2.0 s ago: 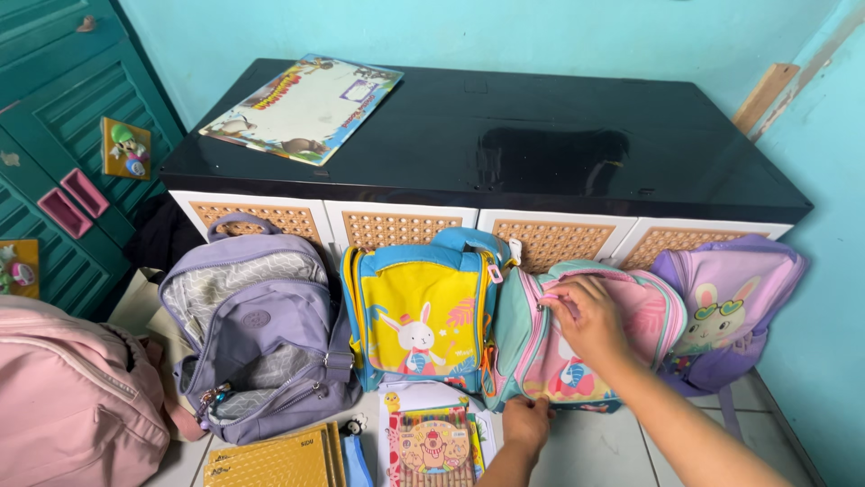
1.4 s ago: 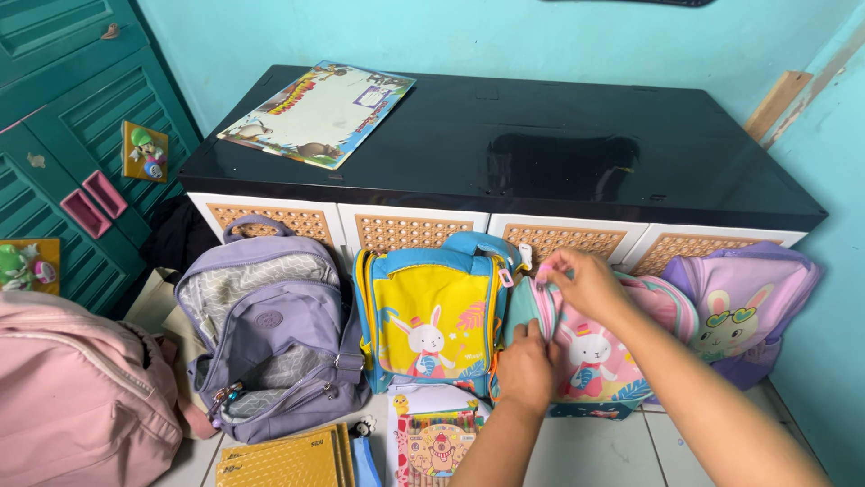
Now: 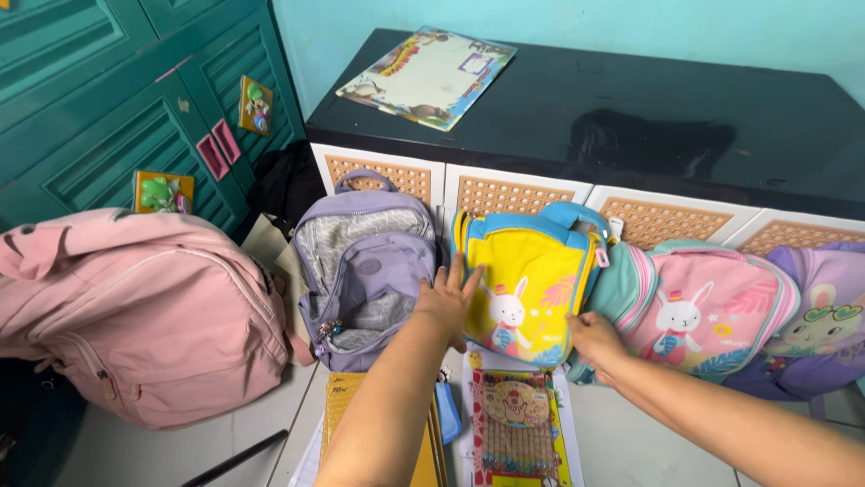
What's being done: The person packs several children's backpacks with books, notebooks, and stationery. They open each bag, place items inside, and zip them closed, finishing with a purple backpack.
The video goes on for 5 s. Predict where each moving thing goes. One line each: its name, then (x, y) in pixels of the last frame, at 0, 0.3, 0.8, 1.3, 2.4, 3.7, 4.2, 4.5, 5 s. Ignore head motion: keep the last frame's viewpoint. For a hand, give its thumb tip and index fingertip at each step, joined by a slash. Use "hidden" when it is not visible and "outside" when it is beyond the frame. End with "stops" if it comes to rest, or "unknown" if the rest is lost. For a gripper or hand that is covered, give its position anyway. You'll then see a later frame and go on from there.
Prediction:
yellow and blue bunny backpack: (524, 295) (536, 288) (539, 270) (542, 264) (540, 264) (546, 249) (546, 253) (545, 259) (550, 262)
pack of colored pencils: (516, 422) (516, 422) (516, 422) (518, 420) (516, 434) hidden (527, 258) stops
left hand: (460, 353)/(480, 263) (449, 307)/(486, 234) (538, 175)/(511, 162) (546, 191)/(553, 141) (551, 200)/(565, 143) (550, 196)/(573, 138) stops
right hand: (569, 317)/(569, 328) (613, 265)/(593, 266) (585, 254)/(590, 249) (529, 437)/(514, 372) (526, 445)/(519, 402) (513, 264)/(518, 249) (509, 373)/(500, 362) (512, 437)/(507, 378) (522, 402)/(521, 379)

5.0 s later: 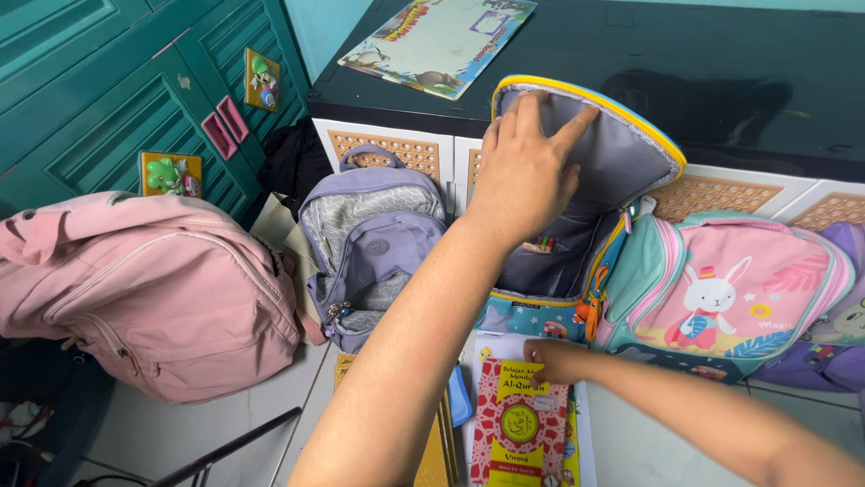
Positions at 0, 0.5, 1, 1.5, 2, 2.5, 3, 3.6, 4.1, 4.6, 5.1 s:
yellow and blue bunny backpack: (557, 250) (554, 250) (554, 245) (549, 248) (551, 251) (555, 226) (559, 248) (562, 241) (556, 247) (567, 196) (544, 257)
red and yellow Al-Qur'an book: (519, 422) (548, 244) (520, 262) (524, 264) (524, 264) hidden hidden hidden hidden hidden hidden
yellow 60 Jam reading book: (570, 440) (570, 440) (570, 440) (521, 436) (527, 455) (546, 295) (529, 256) (521, 267) stops
white illustrated paper sheets: (506, 349) (506, 349) (506, 349) (506, 349) (506, 349) (506, 349) (506, 349) (506, 349) (515, 403) (564, 313) (538, 229)
right hand: (535, 385)/(534, 362) (584, 225)/(574, 205) (545, 248)/(539, 232) (527, 428)/(527, 376) (529, 408)/(519, 387) (588, 238)/(574, 229) (541, 217)/(537, 204) (546, 365)/(556, 357) (545, 394)/(546, 382) (624, 285)/(627, 266) (576, 211)/(585, 199)

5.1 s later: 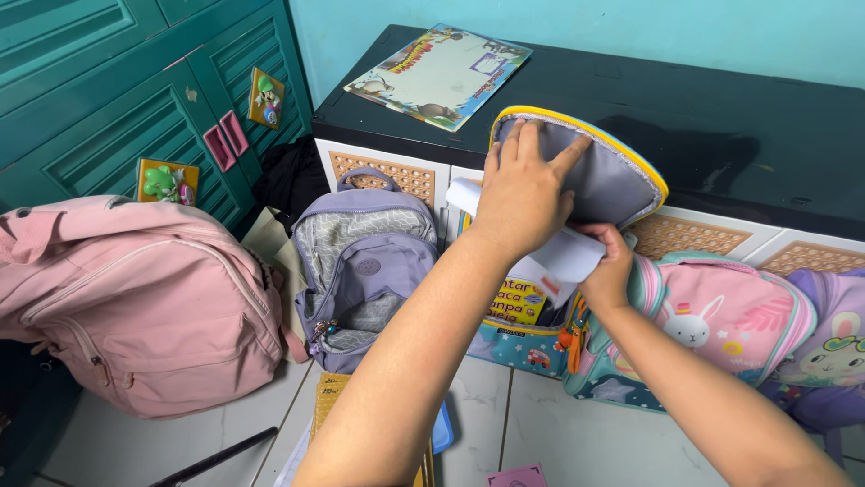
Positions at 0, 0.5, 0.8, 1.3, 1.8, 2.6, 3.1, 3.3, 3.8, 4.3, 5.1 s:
white illustrated paper sheets: (547, 254) (545, 270) (542, 274) (540, 280) (532, 289) (546, 275) (546, 275) (546, 275) (546, 275) (546, 275) hidden
small pink card: (516, 478) (516, 478) (516, 478) (516, 478) (516, 478) (503, 484) (512, 331) (531, 279) (522, 297) (522, 294) hidden
left hand: (565, 198)/(587, 135) (568, 197)/(591, 135) (566, 198)/(589, 135) (566, 200)/(589, 137) (565, 202)/(588, 138) (563, 198)/(587, 138) (561, 202)/(586, 140) (560, 202)/(587, 139) (563, 203)/(591, 138) (563, 197)/(583, 141) (529, 309)/(534, 275)
right hand: (571, 243)/(580, 231) (578, 255)/(579, 241) (566, 248)/(578, 233) (572, 251)/(564, 232) (544, 260)/(550, 254) outside/(509, 470) (538, 329)/(534, 325) (546, 274)/(550, 257) (534, 292)/(522, 283) (532, 290)/(515, 268) (614, 317)/(608, 305)

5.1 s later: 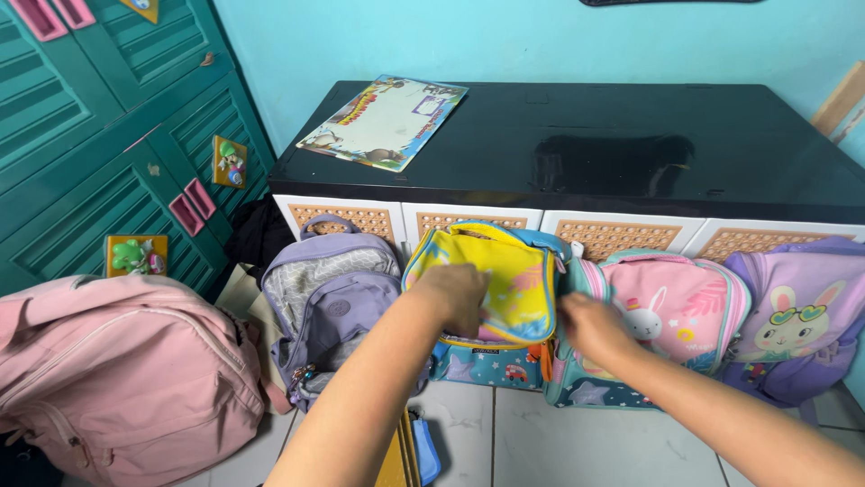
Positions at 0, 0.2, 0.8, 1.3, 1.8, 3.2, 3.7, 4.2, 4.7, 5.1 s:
left hand: (478, 324)/(480, 291) (457, 376)/(483, 321) (502, 326)/(508, 287) (527, 276)/(546, 239) (522, 270)/(530, 254) (538, 386)/(525, 369) (525, 367)/(520, 371) (532, 371)/(526, 381) (519, 379)/(515, 385) (516, 381)/(513, 383)
right hand: (569, 321)/(562, 311) (547, 359)/(544, 349) (556, 322)/(558, 302) (556, 263)/(562, 262) (557, 312)/(551, 300) (538, 397)/(530, 386) (538, 345)/(536, 343) (526, 345)/(538, 355) stops

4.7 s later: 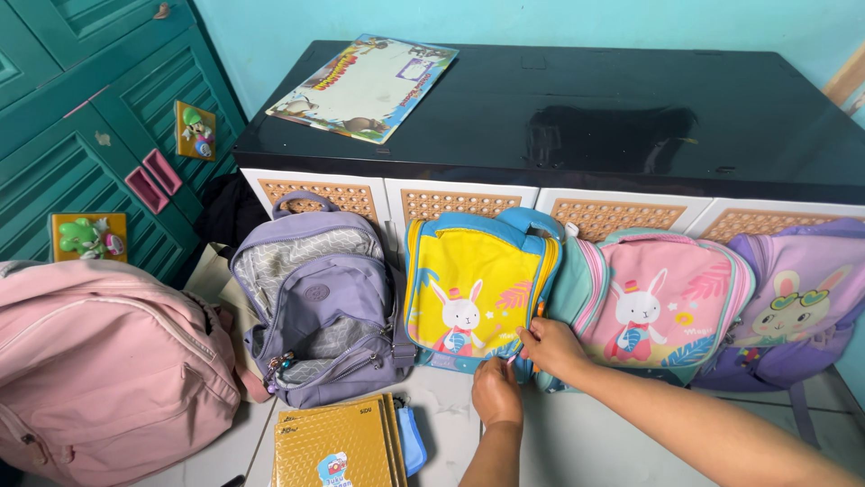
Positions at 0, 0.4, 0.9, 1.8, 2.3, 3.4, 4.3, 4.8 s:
left hand: (510, 365)/(506, 371) (506, 366)/(503, 369) (515, 369)/(509, 373) (528, 364)/(522, 368) (473, 376)/(470, 386) (412, 255)/(407, 258) (422, 205)/(410, 202) (261, 274)/(263, 268)
right hand: (519, 331)/(525, 341) (515, 331)/(524, 343) (524, 353)/(519, 349) (532, 350)/(528, 348) (534, 351)/(529, 347) (536, 354)/(530, 350) (541, 367)/(531, 356) (499, 339)/(495, 337)

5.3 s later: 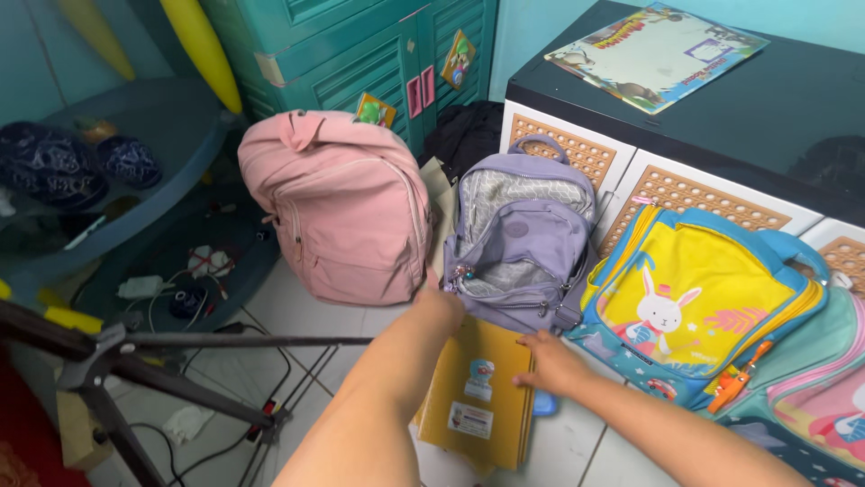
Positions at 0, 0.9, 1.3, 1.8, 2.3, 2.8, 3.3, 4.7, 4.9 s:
lavender backpack with gray lining: (518, 241) (523, 232) (525, 235) (517, 250) (514, 245) (514, 261) (525, 254) (523, 255) (525, 248)
brown notebook with cartoon sticker: (476, 388) (488, 362) (612, 285) (575, 150) (555, 199) (542, 210) (529, 235) (542, 234) (542, 234)
brown notebook with white label: hidden hidden (490, 351) (490, 351) (490, 351) (490, 351) (490, 351) (611, 167) (567, 170)
left hand: (451, 322)/(449, 314) (508, 231)/(490, 186) (518, 251)/(516, 221) (510, 327)/(528, 314) (552, 308)/(531, 292) (502, 251)/(511, 236) (505, 250)/(507, 247) (494, 265)/(516, 236) (492, 265)/(514, 231)
right hand: (517, 383)/(521, 337) (517, 345)/(523, 321) (669, 265)/(654, 249) (636, 160)/(635, 152) (603, 206)/(603, 192) (580, 212)/(575, 195) (549, 237)/(548, 228) (673, 188)/(674, 171) (622, 181)/(623, 167)

